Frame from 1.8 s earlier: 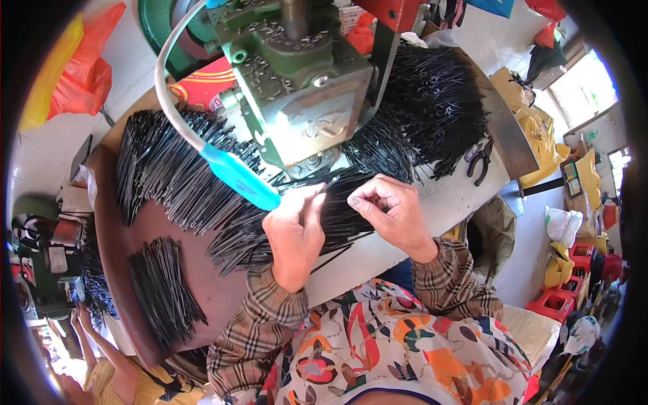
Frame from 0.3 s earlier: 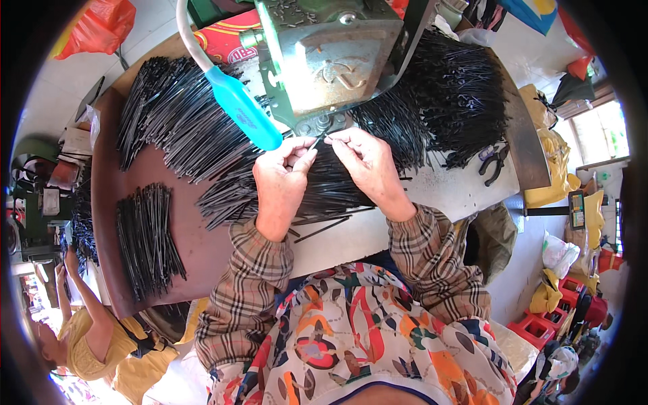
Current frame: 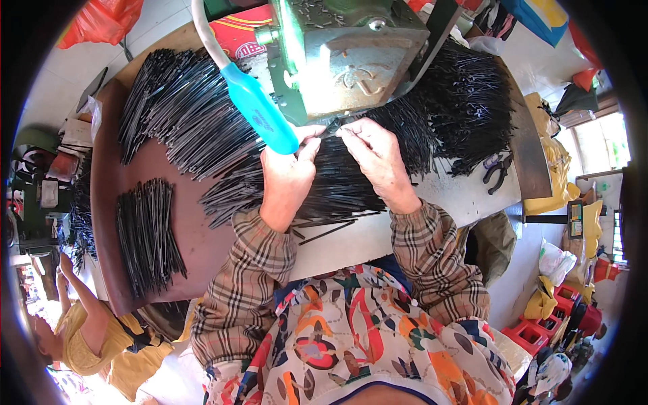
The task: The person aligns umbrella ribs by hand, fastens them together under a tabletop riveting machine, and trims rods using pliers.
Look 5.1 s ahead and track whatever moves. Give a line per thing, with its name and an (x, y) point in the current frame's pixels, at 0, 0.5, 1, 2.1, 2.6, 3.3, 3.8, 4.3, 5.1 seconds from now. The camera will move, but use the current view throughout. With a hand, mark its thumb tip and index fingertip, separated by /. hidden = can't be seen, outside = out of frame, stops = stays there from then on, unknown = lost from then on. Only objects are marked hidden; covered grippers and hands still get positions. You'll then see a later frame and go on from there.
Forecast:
long black umbrella rib: hidden hidden hidden hidden (308, 144) (315, 147) (317, 148) (319, 146) (326, 128)
short black stretcher rod: hidden hidden hidden (359, 162) (353, 149) (354, 155) (357, 154) (355, 154) (358, 146)
left hand: (313, 143)/(319, 129) (312, 146)/(322, 129) (316, 144)/(323, 130) (257, 148)/(259, 141) (306, 154)/(308, 142) (310, 157)/(315, 139) (313, 156)/(317, 137) (316, 156)/(318, 135) (314, 152)/(326, 125)
right hand: (344, 136)/(343, 137) (348, 133)/(342, 137) (355, 138)/(348, 141) (359, 153)/(355, 153) (339, 145)/(329, 140) (342, 149)/(331, 141) (344, 146)/(334, 142) (341, 145)/(332, 141) (347, 135)/(338, 140)

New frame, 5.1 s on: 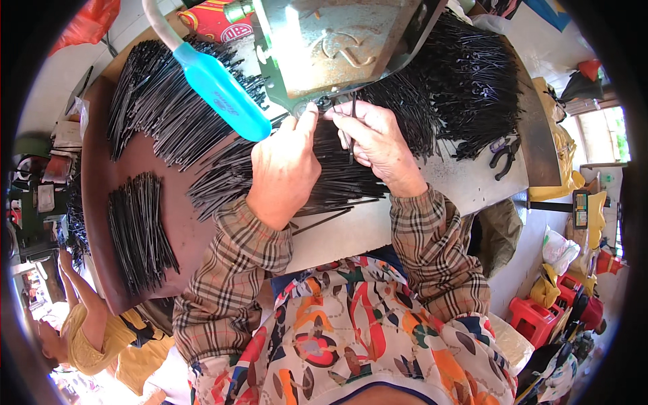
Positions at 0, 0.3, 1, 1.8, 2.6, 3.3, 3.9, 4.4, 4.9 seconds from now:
black-handled pliers: (505, 156) (505, 156) (505, 156) (505, 156) (505, 156) (501, 153) (502, 153) (511, 172) (418, 215)
long black umbrella rib: (317, 108) (319, 107) (298, 125) (277, 147) (357, 180) (392, 162) (365, 185) (364, 205) (353, 201)
short black stretcher rod: (352, 128) (352, 128) (359, 123) (355, 156) hidden hidden (373, 158) (374, 167) (367, 160)
left hand: (305, 135)/(317, 105) (306, 133)/(317, 105) (293, 136)/(290, 120) (272, 165)/(285, 145) (357, 192)/(355, 184) (392, 167)/(398, 153) (373, 166)/(387, 163) (381, 181)/(384, 175) (374, 174)/(375, 157)
right hand: (339, 116)/(331, 121) (339, 115)/(331, 122) (339, 128)/(333, 130) (367, 145)/(353, 131) (358, 196)/(360, 184) (486, 153)/(507, 151) (489, 153)/(513, 154) (505, 174)/(511, 169) (426, 246)/(431, 215)

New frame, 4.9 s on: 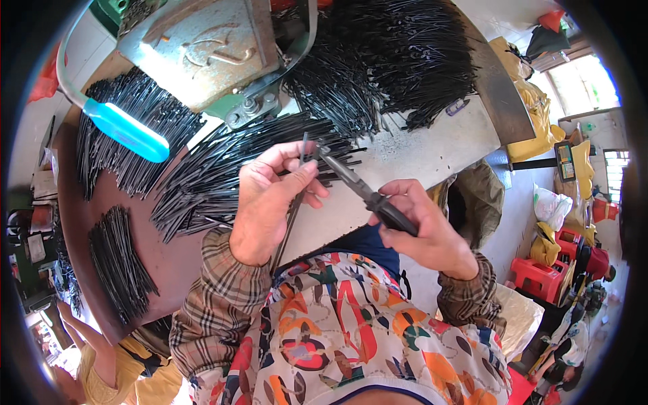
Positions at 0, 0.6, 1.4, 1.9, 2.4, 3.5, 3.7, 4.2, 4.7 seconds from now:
black-handled pliers: (373, 198) (335, 181) (332, 186) (333, 186) (357, 198) (467, 170) (484, 143) (462, 121) (462, 121)
long black umbrella rib: (298, 197) (263, 203) (259, 205) (261, 205) (276, 218) (312, 183) (305, 180) (284, 179) (272, 183)
short black stretcher rod: (304, 153) (265, 160) (265, 163) (269, 164) (289, 179) (304, 175) (298, 167) hidden hidden
left hand: (312, 166)/(313, 148) (276, 173)/(280, 155) (270, 176)/(281, 162) (275, 178)/(284, 168) (294, 197)/(302, 184) (307, 193)/(310, 170) (301, 182)/(294, 167) (288, 167)/(286, 163) (272, 171)/(280, 175)
right hand: (388, 230)/(388, 196) (348, 207)/(342, 202) (346, 208)/(363, 209) (347, 210)/(362, 206) (373, 215)/(379, 204) (451, 195)/(451, 188) (462, 155)/(471, 151) (374, 153)/(379, 132) (288, 165)/(283, 164)

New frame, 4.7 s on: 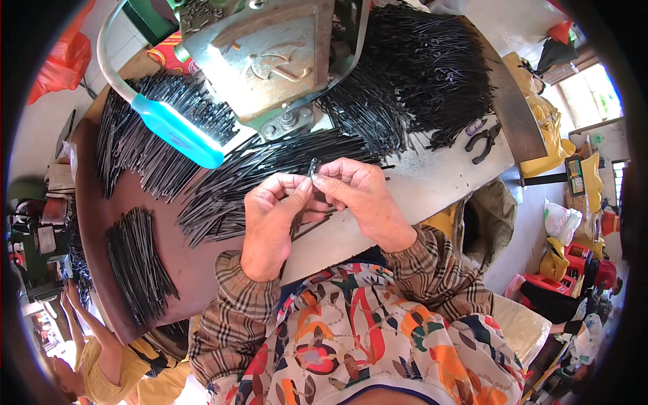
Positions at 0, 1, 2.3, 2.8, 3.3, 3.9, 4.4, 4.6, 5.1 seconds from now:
long black umbrella rib: (304, 194) (288, 183) (281, 145) (284, 144) (285, 142) (283, 126) stops
short black stretcher rod: hidden (330, 213) (315, 151) (318, 152) (315, 154) (314, 135) stops
left hand: (305, 183)/(312, 187) (313, 185)/(316, 183) (287, 154)/(284, 144) (290, 155)/(286, 144) (287, 156)/(284, 144) (281, 140)/(278, 125) (277, 140)/(275, 124) stops
right hand: (321, 178)/(315, 177) (313, 207)/(316, 215) (300, 144)/(296, 148) (305, 145)/(297, 146) (300, 144)/(297, 150) (301, 126)/(291, 128) stops

